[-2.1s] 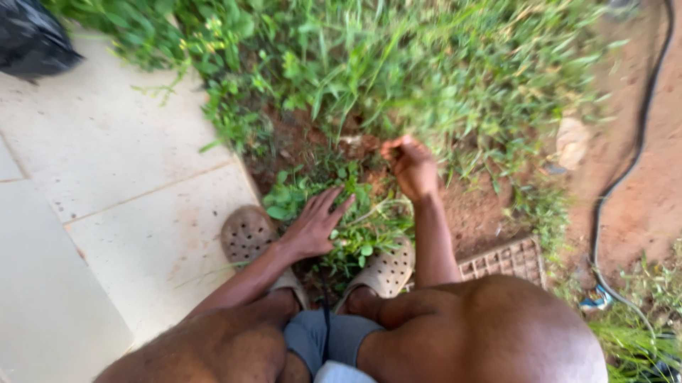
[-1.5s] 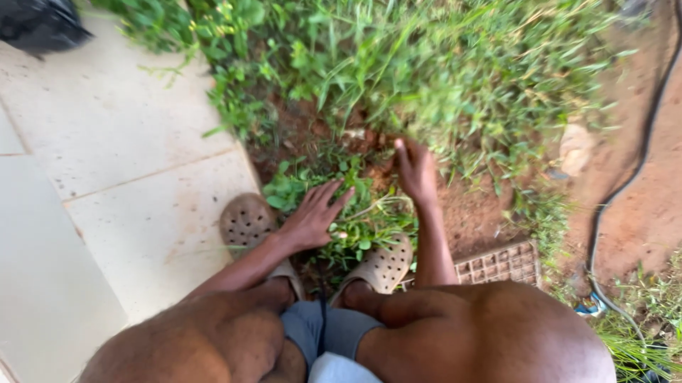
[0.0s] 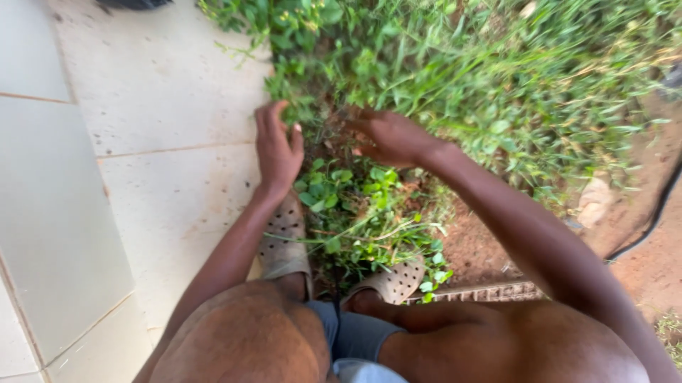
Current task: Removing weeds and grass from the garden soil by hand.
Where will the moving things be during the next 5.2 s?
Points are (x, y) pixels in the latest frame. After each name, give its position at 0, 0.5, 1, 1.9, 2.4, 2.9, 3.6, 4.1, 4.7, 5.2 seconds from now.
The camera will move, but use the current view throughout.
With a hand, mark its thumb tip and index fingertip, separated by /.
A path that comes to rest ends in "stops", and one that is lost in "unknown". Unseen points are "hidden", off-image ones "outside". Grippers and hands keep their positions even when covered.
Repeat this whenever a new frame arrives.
grey-green weed clump: (334, 119) (326, 107) (331, 106) (314, 108) (314, 105) (311, 102) (311, 101) (320, 95) (326, 104) (332, 107)
left hand: (295, 126)/(283, 99) (297, 130)/(286, 98) (299, 132)/(297, 113) (305, 119)/(307, 108) (304, 117)/(308, 108) (305, 118)/(307, 113) (302, 122)/(310, 112) (291, 91)/(287, 71) (278, 98)/(280, 77) (282, 98)/(285, 74)
right hand: (356, 154)/(341, 126) (324, 133)/(323, 96) (325, 118)/(325, 110) (324, 118)/(324, 111) (313, 123)/(319, 114) (314, 119)/(310, 105) (324, 117)/(316, 109) (324, 96)/(330, 102) (342, 105)/(350, 106) (347, 110)/(357, 106)

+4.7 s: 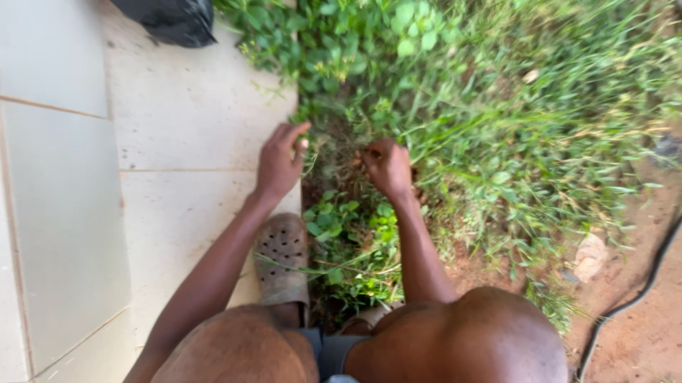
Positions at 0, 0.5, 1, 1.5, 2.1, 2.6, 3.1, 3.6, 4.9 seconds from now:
grey-green weed clump: (345, 151) (352, 155) (450, 202) (359, 195) hidden hidden hidden hidden hidden
small leafy weed: (313, 119) (313, 119) (313, 119) (313, 119) (313, 119) (297, 138) (303, 136) (295, 136) (310, 139)
left hand: (304, 142)/(308, 123) (307, 142)/(313, 122) (306, 146)/(312, 125) (305, 148)/(297, 114) (307, 145)/(290, 109) (305, 137)/(300, 127) (296, 131)/(300, 123) (290, 130)/(296, 120) (291, 128)/(294, 118)
right hand: (359, 153)/(367, 154) (364, 158)/(373, 155) (463, 206)/(464, 198) (375, 228)/(379, 205) (324, 146)/(320, 124) (316, 147)/(317, 134) (329, 153)/(321, 141) (322, 150)/(311, 139) (333, 148)/(334, 145)

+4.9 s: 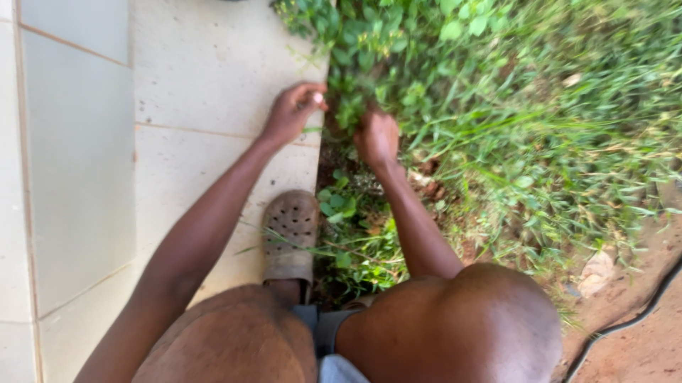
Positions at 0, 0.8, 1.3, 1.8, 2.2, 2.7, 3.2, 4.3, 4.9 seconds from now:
small leafy weed: (350, 110) (351, 112) (355, 114) (377, 124) (387, 195) hidden hidden hidden hidden
small weed sprig: hidden hidden hidden hidden hidden (349, 137) (343, 133) (365, 149) (380, 161)
right hand: (359, 126)/(361, 123) (363, 131)/(363, 120) (344, 124)/(351, 125) (361, 137)/(380, 145) (384, 210)/(393, 191) (341, 159)/(354, 122) (347, 146)/(343, 141) (347, 154)/(349, 148) (364, 158)/(366, 155)

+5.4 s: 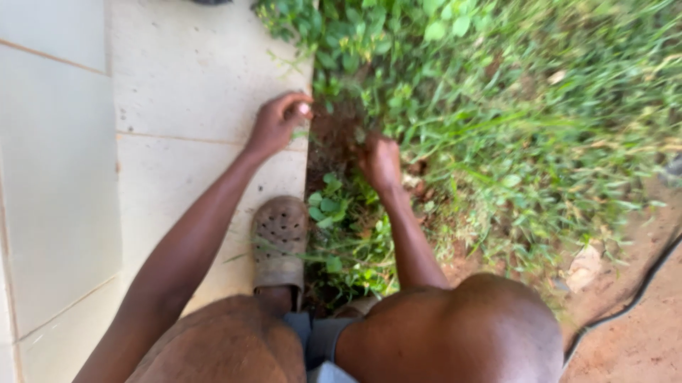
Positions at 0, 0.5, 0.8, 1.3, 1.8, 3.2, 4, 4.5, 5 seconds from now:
small grass tuft with roots: (360, 134) (364, 143) (354, 143) (372, 145) (357, 154) hidden hidden hidden hidden
thin green weed shoot: hidden hidden hidden hidden hidden (322, 132) (323, 134) (339, 119) (364, 129)
left hand: (305, 109)/(310, 100) (307, 112)/(312, 101) (308, 114)/(313, 104) (311, 112)/(312, 97) (314, 117)/(312, 93) (316, 135)/(331, 101) (324, 136)/(336, 108) (334, 123)/(330, 92) (315, 107)/(316, 93)
right hand: (355, 147)/(368, 151) (363, 146)/(379, 149) (354, 149)/(370, 151) (368, 147)/(383, 154) (378, 156)/(377, 152) (323, 142)/(323, 123) (329, 136)/(325, 123) (346, 128)/(347, 126) (353, 138)/(359, 130)

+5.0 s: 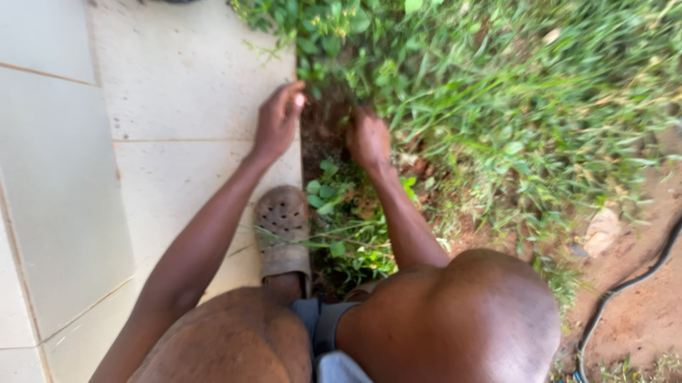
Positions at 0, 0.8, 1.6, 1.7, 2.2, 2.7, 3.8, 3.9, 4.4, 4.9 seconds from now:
pile of pulled weeds: (357, 216) (357, 216) (359, 230) (354, 223) stops
left hand: (301, 96)/(302, 83) (308, 113)/(311, 97) (314, 118)/(316, 105) (314, 119)/(316, 104) (305, 117)/(305, 95) (304, 87)/(293, 66) (301, 82)/(296, 78) (301, 81)/(295, 78) (302, 80)/(299, 77) (287, 76)/(278, 54)
right hand: (345, 125)/(350, 116) (339, 136)/(343, 132) (333, 227)/(346, 183) (344, 219)/(356, 175) (423, 215)/(413, 191) (320, 113)/(314, 100) (308, 85)/(301, 72) (308, 85)/(302, 72) (313, 86)/(305, 72) (318, 76)/(319, 62)

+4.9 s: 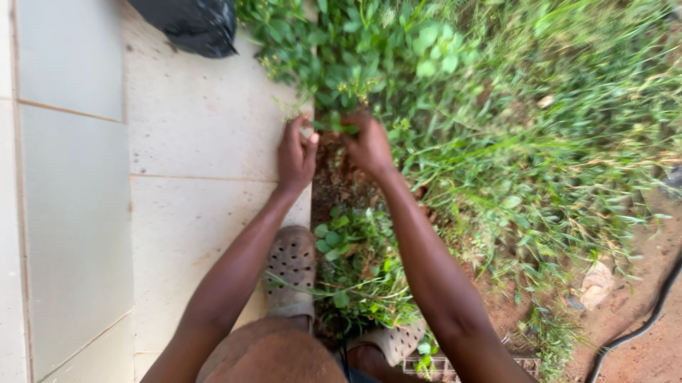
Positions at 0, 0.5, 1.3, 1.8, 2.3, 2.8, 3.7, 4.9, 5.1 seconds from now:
pile of pulled weeds: (364, 266) (364, 266) (394, 283) (382, 283) (381, 270) (378, 272) (417, 281) (389, 269) (390, 266)
left hand: (314, 134)/(306, 113) (312, 131)/(310, 117) (381, 296)/(382, 231) (362, 285)/(391, 246) (362, 248)/(382, 230) (361, 262)/(377, 230) (387, 274)/(393, 232) (419, 266)/(418, 231) (418, 266)/(417, 231)
right hand: (341, 133)/(342, 120) (340, 145)/(342, 142) (430, 265)/(419, 255) (373, 324)/(393, 261) (406, 275)/(405, 247) (384, 284)/(395, 238) (442, 205)/(463, 194) (462, 186)/(446, 179) (464, 186)/(444, 180)

